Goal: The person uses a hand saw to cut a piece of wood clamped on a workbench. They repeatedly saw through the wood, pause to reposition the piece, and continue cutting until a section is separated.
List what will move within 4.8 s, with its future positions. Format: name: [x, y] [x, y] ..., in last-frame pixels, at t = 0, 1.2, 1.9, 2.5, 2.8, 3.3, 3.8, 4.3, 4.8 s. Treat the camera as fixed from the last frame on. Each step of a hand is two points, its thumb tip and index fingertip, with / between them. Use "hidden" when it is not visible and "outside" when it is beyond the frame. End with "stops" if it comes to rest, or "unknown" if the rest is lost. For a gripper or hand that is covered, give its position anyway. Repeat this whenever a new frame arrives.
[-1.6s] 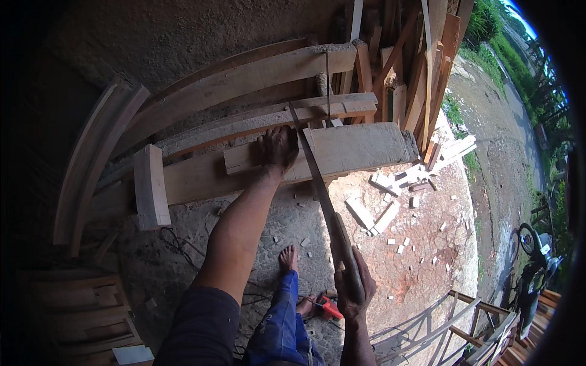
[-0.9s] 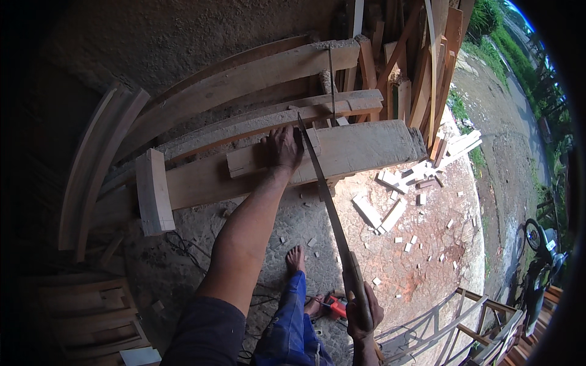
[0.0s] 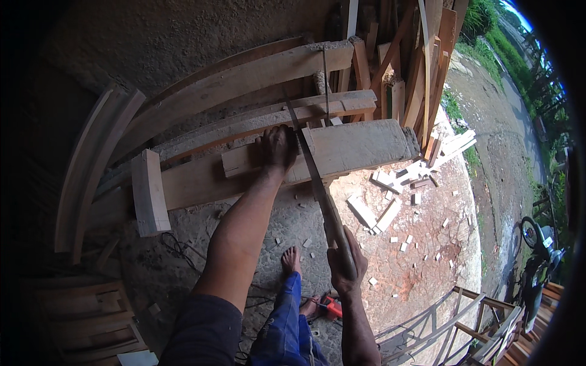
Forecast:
hand saw with wooden handle: [321, 190] [330, 232] [313, 160] [315, 179] [323, 205] [323, 195] [356, 201] [353, 201] [349, 222]
left hand: [290, 134]/[287, 136] [289, 138]/[286, 135] [289, 139]/[290, 132] [287, 138]/[287, 132] [286, 140]/[286, 135] [288, 139]/[286, 135] [283, 129]/[277, 127] [301, 165]/[282, 131] [294, 171]/[292, 147]
right hand: [329, 255]/[347, 235] [335, 295]/[350, 280] [317, 217]/[334, 195] [323, 246]/[337, 226] [333, 271]/[346, 254] [329, 263]/[346, 243] [349, 273]/[370, 258] [352, 288]/[374, 269] [349, 301]/[373, 277]

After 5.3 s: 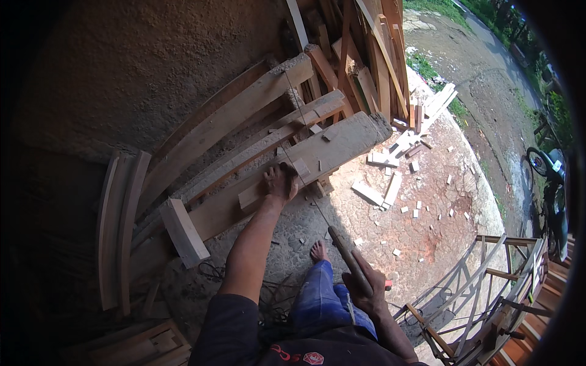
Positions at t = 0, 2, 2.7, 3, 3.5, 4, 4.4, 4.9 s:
hand saw with wooden handle: [325, 221] [321, 185] [325, 194] [324, 199] [324, 207] [323, 208] [329, 217] [332, 221]
left hand: [296, 178]/[284, 166] [294, 179]/[287, 160] [289, 161]/[286, 159] [288, 159]/[286, 159] stops
right hand: [345, 278]/[355, 251] [347, 260]/[363, 237] [349, 251]/[359, 230] [345, 252]/[355, 231] [343, 259]/[353, 238] [343, 260]/[353, 239] [349, 271]/[361, 248] [354, 277]/[364, 256]

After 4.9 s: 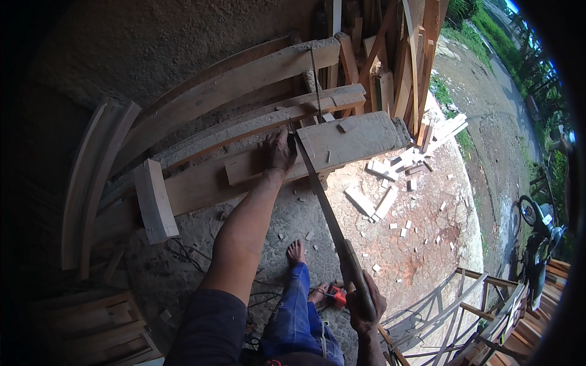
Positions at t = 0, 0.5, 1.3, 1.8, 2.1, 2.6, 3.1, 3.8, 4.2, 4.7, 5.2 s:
hand saw with wooden handle: [331, 222] [334, 229] [317, 178] [317, 180] [326, 220] [328, 224] [323, 216] [309, 168] [316, 183] [315, 181] [322, 205]
right hand: [345, 293]/[362, 271] [348, 300]/[365, 280] [324, 224]/[338, 201] [318, 221]/[333, 198] [337, 288]/[353, 268] [338, 290]/[354, 273] [334, 282]/[346, 265] [314, 216]/[327, 195] [320, 234]/[333, 216] [318, 229]/[334, 208] [330, 269]/[344, 250]

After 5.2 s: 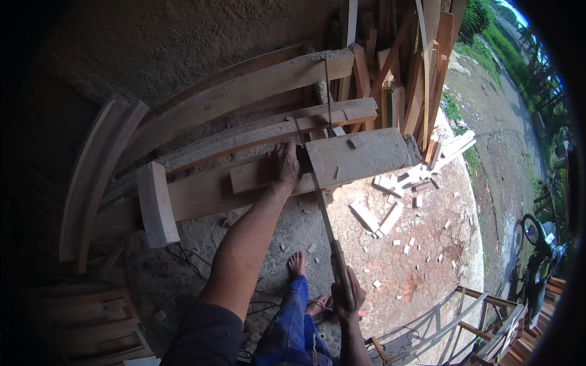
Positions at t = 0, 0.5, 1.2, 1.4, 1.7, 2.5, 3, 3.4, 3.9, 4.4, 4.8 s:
hand saw with wooden handle: [327, 221] [348, 196] [317, 184] [323, 205] [315, 175] [428, 168] [364, 233] [403, 241] [428, 237] [432, 238] [433, 251]
short wooden block with notched ends: [274, 169] [273, 168] [271, 171] [270, 171] [270, 172] [272, 166] [275, 162] [275, 162] [275, 162] [274, 172] [266, 184]
left hand: [291, 154]/[292, 148] [293, 146]/[289, 147] [296, 154]/[285, 145] [295, 155]/[285, 148] [293, 152]/[286, 150] [320, 145]/[313, 148] [335, 178]/[340, 158] [324, 202]/[322, 184] [343, 200]/[345, 180] [277, 180]/[266, 153] [259, 202]/[272, 175]
right hand: [331, 286]/[346, 269] [352, 267]/[369, 251] [325, 237]/[338, 211] [339, 280]/[354, 254] [322, 232]/[337, 205] [405, 281]/[431, 262] [362, 312]/[385, 291] [390, 321]/[410, 302] [405, 307]/[428, 289] [411, 292]/[435, 279] [414, 314]/[433, 299]

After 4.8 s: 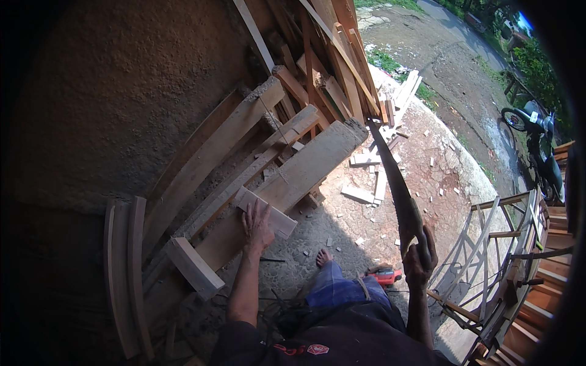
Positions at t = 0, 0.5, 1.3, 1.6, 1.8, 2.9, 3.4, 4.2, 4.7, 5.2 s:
hand saw with wooden handle: [401, 197] [353, 192] [307, 211] [309, 213] [309, 214] [302, 209] [301, 206] [324, 227] [326, 227] [332, 233]
short wooden block with notched ends: [265, 212] [257, 199] stops
left hand: [267, 227]/[266, 204] [280, 199]/[261, 182] [265, 177]/[263, 181] stops
right hand: [413, 248]/[422, 229] [382, 247]/[390, 227] [341, 257]/[345, 234] [341, 257]/[345, 236] [341, 258]/[344, 238] [332, 250]/[336, 228] [323, 240]/[326, 218] [359, 273]/[364, 252] [362, 272]/[367, 250] [365, 277]/[366, 261]

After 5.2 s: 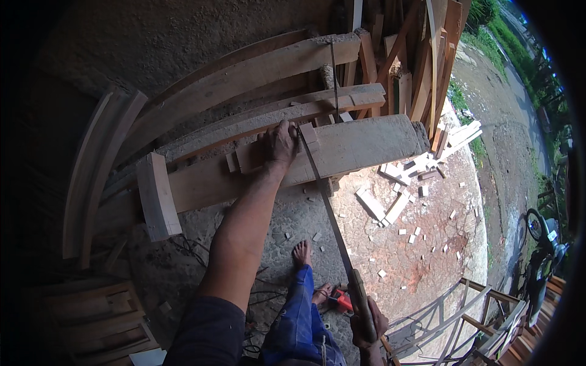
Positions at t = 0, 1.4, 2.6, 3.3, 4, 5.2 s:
hand saw with wooden handle: [341, 240] [320, 180] [323, 209] [327, 196] [319, 178] [373, 209]
right hand: [350, 313]/[361, 295] [322, 232]/[337, 210] [334, 276]/[351, 257] [333, 258]/[347, 238] [328, 243]/[343, 223] [363, 288]/[388, 268]

